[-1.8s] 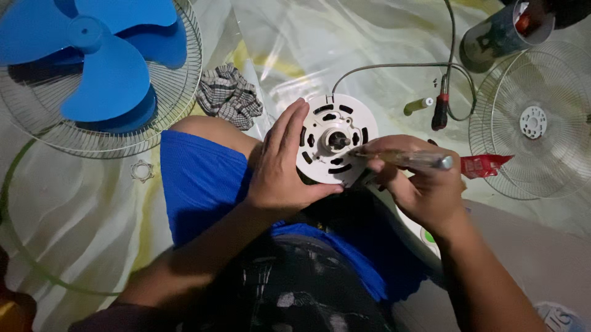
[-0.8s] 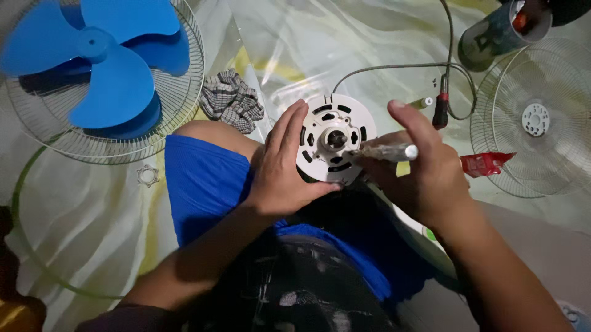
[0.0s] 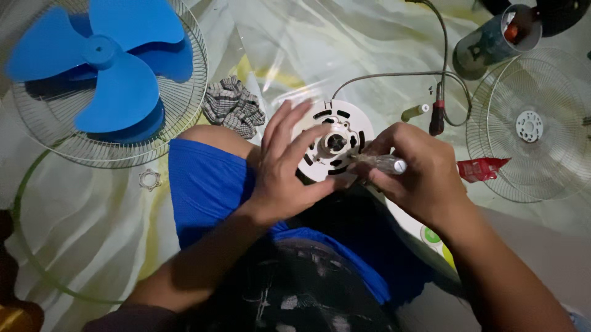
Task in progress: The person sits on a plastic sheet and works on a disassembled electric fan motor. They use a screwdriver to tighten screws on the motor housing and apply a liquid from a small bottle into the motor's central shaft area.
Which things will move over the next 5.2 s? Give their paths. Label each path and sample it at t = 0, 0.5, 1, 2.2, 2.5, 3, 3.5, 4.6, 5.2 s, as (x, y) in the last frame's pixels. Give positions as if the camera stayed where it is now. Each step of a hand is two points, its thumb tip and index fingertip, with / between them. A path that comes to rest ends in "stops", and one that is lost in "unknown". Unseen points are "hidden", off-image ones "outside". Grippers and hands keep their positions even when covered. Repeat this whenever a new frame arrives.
clear-handled tester screwdriver: (380, 163) (372, 157) (366, 147) (365, 162) (364, 160) (373, 163) stops
left hand: (341, 178)/(325, 121) (387, 178)/(389, 147) (359, 166)/(372, 132) (324, 175)/(297, 102) (326, 175)/(299, 104) (327, 176)/(300, 105) (329, 179)/(302, 105) stops
right hand: (369, 172)/(378, 151) (360, 169)/(371, 147) (381, 171)/(372, 148) (381, 178)/(396, 166) (375, 174)/(399, 162) (379, 183)/(407, 150) (376, 176)/(414, 165) (388, 174)/(409, 155) (383, 180)/(407, 151)

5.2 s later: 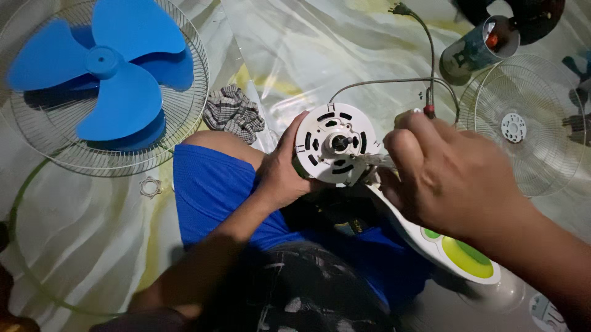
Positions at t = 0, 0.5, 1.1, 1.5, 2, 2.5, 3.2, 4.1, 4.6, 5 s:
clear-handled tester screwdriver: (373, 160) (370, 162) (370, 162) (371, 165) (372, 162) (476, 106) hidden hidden hidden (396, 111)
white fan motor with stand arm: (337, 143) (338, 144) (338, 145) (337, 145) (338, 145) (343, 142) (348, 127) stops
red and black screwdriver: (429, 111) (429, 111) (429, 111) (429, 111) (429, 111) (429, 111) (414, 115) (408, 132) (415, 137) (415, 137)
small dark screw: (421, 92) (421, 92) (421, 92) (421, 92) (421, 92) (421, 92) (421, 92) (421, 92) (421, 92) (393, 93)
left hand: (331, 181)/(302, 111) (331, 181)/(303, 111) (331, 182)/(303, 112) (333, 181)/(303, 112) (327, 180)/(304, 113) (293, 173)/(282, 109) (311, 98)/(314, 92) (315, 111)/(319, 107) (320, 99)/(323, 97) (353, 44)/(362, 70)
right hand: (384, 177)/(406, 149) (379, 173)/(415, 163) (378, 170)/(408, 160) (374, 171)/(411, 159) (374, 172)/(415, 169) (516, 90)/(519, 108) (414, 115)/(422, 116) (403, 148)/(413, 143) (403, 112)/(404, 109) (394, 116)/(392, 112)

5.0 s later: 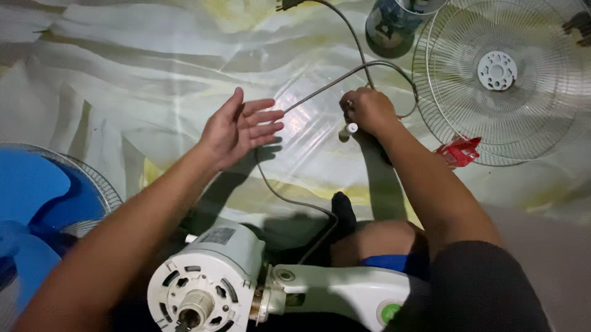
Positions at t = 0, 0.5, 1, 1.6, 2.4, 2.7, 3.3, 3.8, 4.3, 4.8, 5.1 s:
clear-handled tester screwdriver: (350, 103) (349, 79) (295, 110) (281, 118) (259, 129) (207, 156) (191, 205) (219, 218) (259, 205) (218, 238) (214, 246)
small dark screw: (313, 117) (278, 133) (246, 147) (249, 140) (224, 143) (193, 159) (194, 202) (186, 210) (192, 220) (209, 221) (213, 222)
left hand: (238, 90)/(272, 102) (209, 107)/(263, 112) (230, 113)/(271, 115) (226, 98)/(278, 110) (191, 103)/(248, 104) (153, 124)/(208, 115) (162, 222)/(177, 203) (168, 233)/(177, 222) (179, 237)/(186, 228) (190, 242)/(196, 232) (193, 241)/(198, 232)
right hand: (350, 111)/(346, 107) (337, 86)/(334, 77) (284, 114)/(281, 108) (379, 95)/(374, 88) (253, 135)/(250, 128) (201, 166)/(194, 157) (171, 233)/(185, 228) (188, 187)/(182, 179) (268, 188)/(273, 171) (221, 229)/(224, 211) (215, 240)/(220, 219)

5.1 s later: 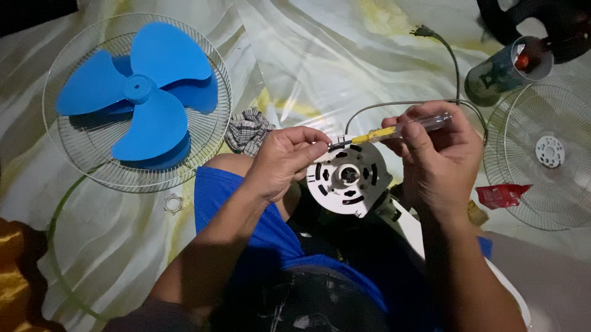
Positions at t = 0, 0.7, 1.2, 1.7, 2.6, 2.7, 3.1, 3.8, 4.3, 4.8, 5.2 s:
clear-handled tester screwdriver: (395, 131) (396, 134) (399, 134) (362, 127) hidden hidden hidden (335, 166) (331, 168) (328, 162) (325, 158)
left hand: (322, 147)/(326, 144) (324, 149)/(328, 144) (330, 154)/(332, 147) (324, 162)/(328, 151) (299, 174)/(314, 136) (310, 190)/(315, 142) (323, 201)/(318, 138) (325, 205)/(319, 136) (326, 204)/(321, 138) (322, 205)/(319, 138) (319, 198)/(312, 135)
right hand: (410, 122)/(414, 113) (410, 129)/(418, 120) (405, 127)/(423, 112) (354, 134)/(359, 108) (337, 168)/(322, 142) (343, 171)/(324, 139) (340, 182)/(341, 159) (351, 177)/(363, 159) (329, 178)/(348, 157) (325, 170)/(354, 148) (315, 175)/(345, 166)

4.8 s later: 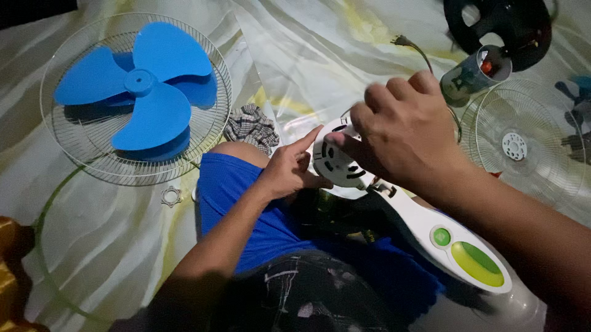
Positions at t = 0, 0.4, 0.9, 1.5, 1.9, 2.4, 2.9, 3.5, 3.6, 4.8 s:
clear-handled tester screwdriver: (339, 134) (336, 132) (331, 130) (339, 123) (329, 124) (334, 131) (335, 131) (343, 126) (340, 122) (348, 125)
white fan motor with stand arm: (349, 154) (347, 154) (350, 149) (350, 149) (350, 149) (350, 149) (350, 149) (338, 152) stops
left hand: (327, 187)/(322, 127) (325, 179)/(317, 121) (336, 139)/(339, 118) (337, 137)/(337, 130) (341, 131)/(344, 124) (340, 140)/(345, 123) (341, 140)/(341, 122) (344, 132)/(353, 109) (340, 128)/(348, 108) (343, 134)/(341, 118)
right hand: (338, 139)/(364, 119) (330, 142)/(356, 134) (384, 115)/(392, 104) (349, 128)/(343, 108) (324, 189)/(296, 190) (320, 135)/(296, 126) (314, 162)/(296, 157) (372, 121)/(366, 123) (362, 119)/(357, 117) (349, 125)/(342, 121)

